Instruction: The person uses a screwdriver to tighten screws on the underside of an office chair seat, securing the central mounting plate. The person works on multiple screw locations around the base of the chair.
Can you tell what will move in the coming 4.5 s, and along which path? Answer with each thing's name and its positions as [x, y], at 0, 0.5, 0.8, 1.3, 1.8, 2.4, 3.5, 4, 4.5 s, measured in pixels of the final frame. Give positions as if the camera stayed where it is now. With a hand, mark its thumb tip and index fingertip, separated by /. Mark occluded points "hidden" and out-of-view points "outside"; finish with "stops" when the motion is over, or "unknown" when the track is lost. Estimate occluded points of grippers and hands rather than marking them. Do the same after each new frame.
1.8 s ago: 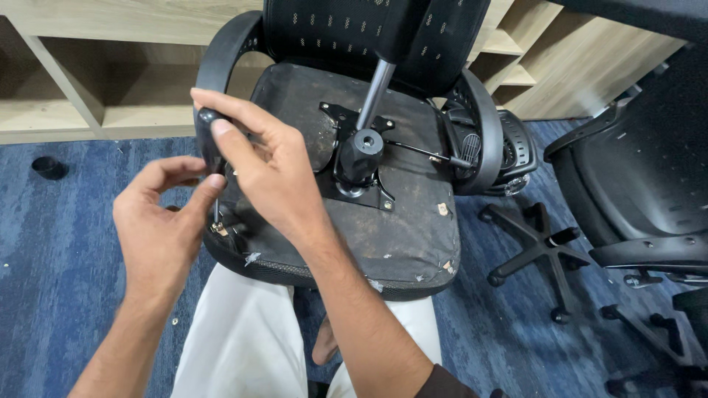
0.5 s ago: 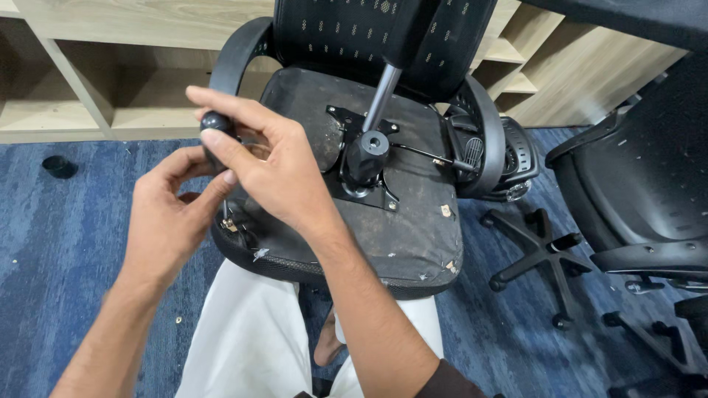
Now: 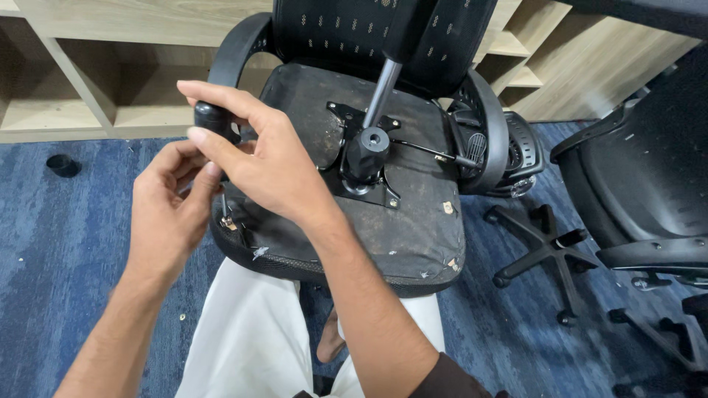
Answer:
black-handled screwdriver: [216, 149] [214, 153] [218, 148] [235, 156] [230, 160] [216, 156] [212, 162] [212, 157] [215, 156]
left hand: [221, 163]/[218, 146] [218, 162]/[223, 151] [221, 155]/[210, 155] [229, 162]/[227, 161] [220, 167]/[220, 165] [217, 177]/[210, 170] [219, 173]/[217, 167] [210, 169]/[213, 164] [231, 174]/[202, 164]
right hand: [199, 142]/[189, 91] [199, 137]/[183, 94] [196, 141]/[197, 97] [201, 143]/[193, 103] [194, 132]/[190, 95] [182, 136]/[175, 98] [171, 137]/[171, 109] [168, 122]/[176, 98] [188, 144]/[196, 109]

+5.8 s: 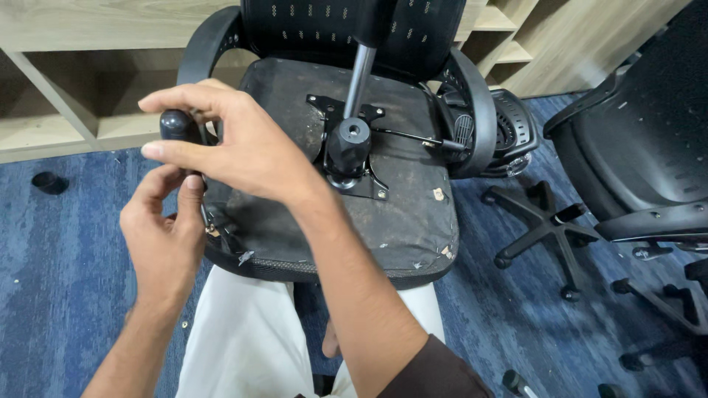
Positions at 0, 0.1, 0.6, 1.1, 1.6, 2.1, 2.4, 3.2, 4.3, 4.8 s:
left hand: [196, 173]/[192, 161] [195, 178]/[199, 165] [203, 180]/[193, 162] [204, 175]/[199, 166] [206, 179]/[200, 162] [205, 174]/[187, 158] [198, 175]/[189, 153] [196, 177]/[181, 162] [200, 174]/[194, 159] [190, 182]/[202, 173]
right hand: [148, 153]/[140, 103] [158, 147]/[139, 111] [159, 131]/[148, 106] [163, 149]/[164, 108] [172, 148]/[146, 111] [164, 147]/[165, 109] [145, 142]/[136, 106] [163, 155]/[169, 112] [147, 129]/[178, 112] [65, 133]/[145, 173]

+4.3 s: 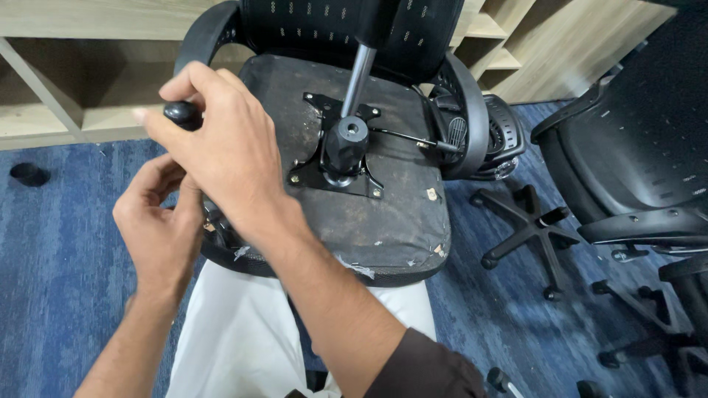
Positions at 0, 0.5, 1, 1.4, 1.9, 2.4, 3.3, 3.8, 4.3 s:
black-handled screwdriver: [191, 153] [184, 160] [186, 151] [175, 153] [176, 143] [166, 152] [177, 161] [159, 168] [181, 160]
left hand: [197, 166]/[192, 151] [186, 174]/[199, 165] [195, 176]/[187, 163] [189, 174]/[188, 159] [199, 184]/[184, 167] [182, 164]/[193, 159] [188, 179]/[197, 173] [197, 179]/[174, 153] [222, 164]/[208, 152]
right hand: [146, 118]/[177, 102] [62, 118]/[142, 163] [129, 52]/[136, 121] [82, 97]/[134, 158] [132, 45]/[123, 104] [51, 87]/[112, 144] [79, 71]/[131, 152] [78, 42]/[124, 145] [169, 42]/[142, 106]

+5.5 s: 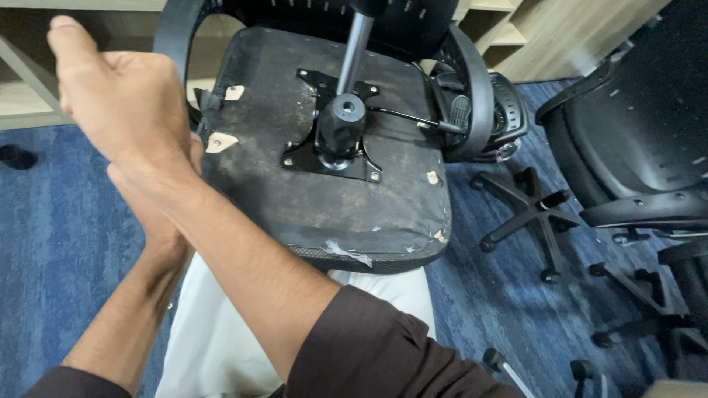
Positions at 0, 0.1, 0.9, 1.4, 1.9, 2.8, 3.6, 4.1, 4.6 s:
black-handled screwdriver: hidden hidden [168, 141] [158, 154] [153, 149] [146, 138] [155, 134] [153, 139] [145, 141]
left hand: [194, 133]/[184, 150] [204, 140]/[195, 155] [217, 153]/[217, 150] [214, 148]/[205, 147] [211, 152]/[196, 152] [181, 164]/[166, 157] [158, 155]/[158, 136] [161, 156]/[146, 143] [166, 153]/[150, 134]
right hand: [60, 32]/[70, 111] [74, 27]/[80, 107] [97, 26]/[124, 110] [64, 59]/[124, 140] [38, 47]/[63, 148] [39, 100]/[101, 100] [108, 79]/[111, 66] [74, 97]/[82, 85] [102, 85]/[87, 78]

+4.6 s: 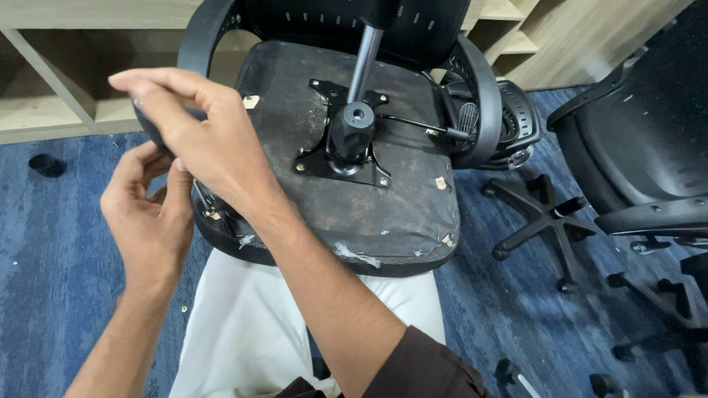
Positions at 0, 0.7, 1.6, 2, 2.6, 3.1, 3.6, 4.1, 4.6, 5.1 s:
black-handled screwdriver: [170, 144] [182, 139] [181, 144] [179, 160] [180, 148] [180, 149] [185, 153] [183, 149] [181, 144] [179, 149]
left hand: [188, 154]/[175, 137] [205, 154]/[181, 139] [202, 166]/[190, 144] [201, 175]/[189, 161] [200, 179]/[192, 155] [192, 172]/[185, 157] [200, 174]/[180, 158] [201, 178]/[182, 152] [195, 180]/[184, 154] [199, 172]/[187, 154]
right hand: [135, 92]/[121, 87] [146, 93]/[152, 69] [147, 106]/[146, 65] [141, 137]/[139, 103] [147, 113]/[134, 100] [151, 132]/[147, 104] [147, 129]/[146, 104] [153, 127]/[149, 99] [153, 119]/[149, 91] [148, 137]/[150, 113]

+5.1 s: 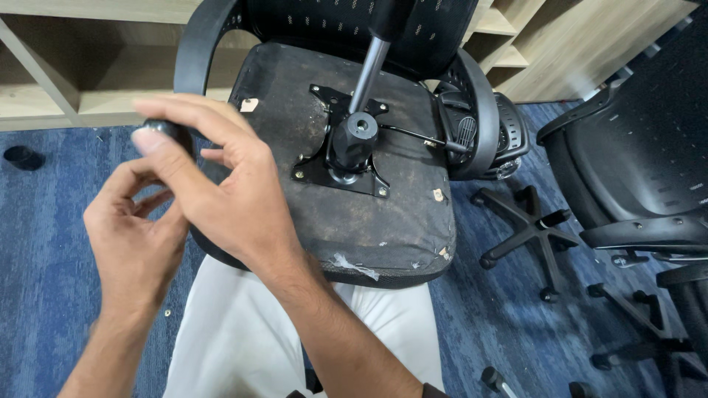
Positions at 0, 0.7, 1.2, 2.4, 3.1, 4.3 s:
black-handled screwdriver: [177, 157] [180, 154] [181, 156] [191, 154] [183, 153] [181, 152]
right hand: [147, 147]/[149, 121] [171, 139]/[164, 109] [154, 141]/[151, 111] [156, 143]/[161, 108] [156, 144]/[158, 116] [180, 133]/[163, 104]

